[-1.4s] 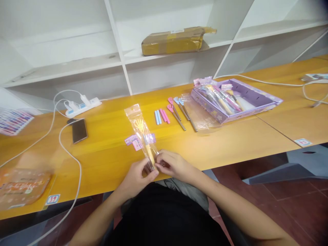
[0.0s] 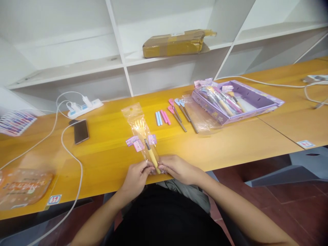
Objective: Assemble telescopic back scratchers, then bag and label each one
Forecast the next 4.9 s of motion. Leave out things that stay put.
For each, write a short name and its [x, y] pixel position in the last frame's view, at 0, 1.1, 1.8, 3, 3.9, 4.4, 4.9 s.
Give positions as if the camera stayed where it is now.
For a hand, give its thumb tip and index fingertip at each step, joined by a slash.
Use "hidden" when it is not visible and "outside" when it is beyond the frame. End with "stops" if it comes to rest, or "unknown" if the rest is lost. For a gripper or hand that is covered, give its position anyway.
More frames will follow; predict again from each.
yellow back scratcher in clear bag: [146, 141] [141, 190] [140, 193] [147, 191] stops
purple label card: [152, 139] [154, 152] [163, 165] [153, 144] [151, 149] stops
left hand: [154, 166]/[157, 171] [137, 159]/[138, 152] [131, 157]/[132, 157] [149, 167]/[156, 159] [150, 170]/[156, 156] [151, 170]/[157, 156] [151, 168]/[155, 153]
right hand: [159, 168]/[160, 173] [157, 156]/[155, 151] [162, 173]/[165, 162] [161, 146]/[160, 145] [160, 149]/[154, 147] [159, 153]/[153, 151] [159, 148]/[154, 148]

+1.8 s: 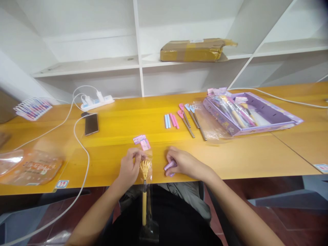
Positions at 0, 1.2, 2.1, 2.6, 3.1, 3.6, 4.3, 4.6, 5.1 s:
yellow back scratcher in clear bag: [145, 189] [152, 188] [151, 188] [151, 188] [150, 188] [156, 189] [158, 189] [158, 188] [159, 183]
purple label card: [170, 165] [164, 143] [162, 148] [162, 151] [163, 149] [165, 151] [167, 153] [167, 154] [164, 149]
left hand: [139, 154]/[139, 154] [156, 166]/[163, 158] [157, 169]/[164, 156] [157, 169]/[165, 156] [157, 167]/[163, 153] [163, 165]/[160, 145] [162, 164]/[165, 151] [162, 165]/[165, 152] [162, 166]/[156, 151]
right hand: [167, 174]/[171, 163] [170, 147]/[169, 146] [169, 150]/[164, 147] [168, 153]/[162, 150] [169, 148]/[163, 148] [171, 147]/[164, 145] [172, 147]/[164, 144] [173, 148]/[165, 145] [173, 147]/[170, 145]

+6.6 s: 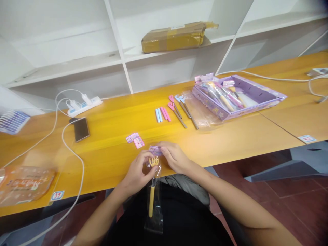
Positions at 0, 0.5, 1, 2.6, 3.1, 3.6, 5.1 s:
yellow back scratcher in clear bag: [153, 184] [153, 184] [153, 182] [217, 93] stops
pink-claw telescopic back scratcher: [177, 115] [177, 115] [177, 115] [177, 115] [177, 115] [167, 103] [180, 134]
pink handle grip: [167, 114] [167, 114] [167, 114] [167, 114] [167, 114] [167, 114] [153, 153]
left hand: [156, 167]/[154, 158] [155, 166]/[155, 151] [155, 165]/[155, 153] [148, 160]/[145, 149] [148, 160]/[146, 149] [148, 161]/[147, 150] [150, 159]/[153, 155]
right hand: [160, 147]/[157, 155] [153, 152]/[152, 152] [157, 153]/[152, 152] [219, 96]/[225, 87] [174, 115]/[179, 117] [168, 109]/[170, 111] [180, 131]/[174, 139]

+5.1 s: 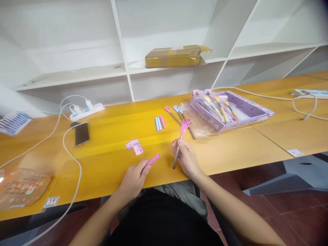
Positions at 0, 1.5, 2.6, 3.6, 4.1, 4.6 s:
pink-claw telescopic back scratcher: [180, 142] [192, 147] [185, 151] [172, 154] [162, 157] [168, 168]
pink handle grip: [152, 161] [156, 167] [160, 167] [157, 167] [145, 167] [140, 173]
left hand: [149, 165]/[153, 162] [153, 169]/[151, 175] [155, 171]/[151, 178] [154, 170]/[152, 175] [145, 171]/[142, 178] [134, 175]/[132, 181]
right hand: [179, 139]/[174, 147] [189, 144]/[183, 151] [211, 135]/[191, 145] [185, 142]/[171, 154] [176, 157]/[170, 150] [191, 161]/[183, 159]

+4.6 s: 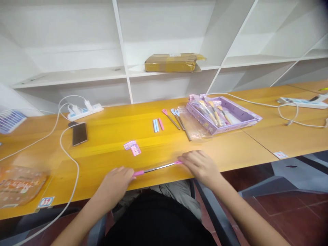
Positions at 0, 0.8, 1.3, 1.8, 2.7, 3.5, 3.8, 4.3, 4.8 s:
pink-claw telescopic back scratcher: [165, 166] [186, 169] [176, 156] [160, 160] [161, 159] [188, 156] [188, 158] [181, 153] [159, 155]
pink handle grip: [137, 174] [108, 182] [108, 172] [144, 167] [142, 164] [113, 169] [113, 170] [124, 172] [144, 162]
left hand: [132, 174]/[129, 180] [103, 182]/[104, 186] [103, 175]/[106, 176] [139, 174]/[141, 175] [139, 168]/[140, 164] [110, 172]/[111, 172] [111, 173]/[112, 171] [120, 174]/[124, 171] [143, 164]/[147, 162]
right hand: [187, 161]/[179, 159] [258, 162]/[249, 152] [232, 148]/[226, 141] [174, 158]/[168, 156] [176, 157]/[174, 157] [256, 147]/[251, 143] unknown

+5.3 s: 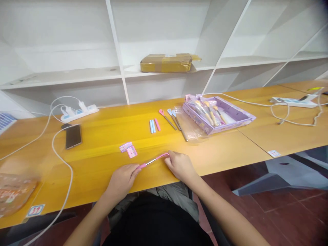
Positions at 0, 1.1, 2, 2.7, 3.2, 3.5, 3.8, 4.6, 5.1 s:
pink-claw telescopic back scratcher: [156, 159] [165, 155] [191, 162] [164, 161] [153, 164] [150, 134] [144, 127] [148, 130] [145, 127]
pink handle grip: [141, 167] [129, 170] [112, 185] [138, 177] [137, 176] [136, 146] [134, 138] [137, 141] [136, 139]
empty clear plastic bag: hidden hidden hidden hidden hidden hidden [183, 119] [183, 120] [189, 114]
left hand: [140, 169]/[144, 166] [126, 174]/[129, 170] [112, 187]/[114, 187] [135, 178]/[140, 178] [137, 176]/[139, 182] [138, 145]/[138, 149] [136, 138]/[137, 138] [138, 141]/[140, 140] [137, 141]/[140, 137]
right hand: [169, 156]/[168, 158] [192, 146]/[194, 149] [260, 153]/[261, 154] [188, 152]/[186, 153] [186, 134]/[186, 135] [180, 121]/[188, 118] [181, 121]/[189, 119] [184, 122]/[190, 120] [191, 111]/[190, 109]

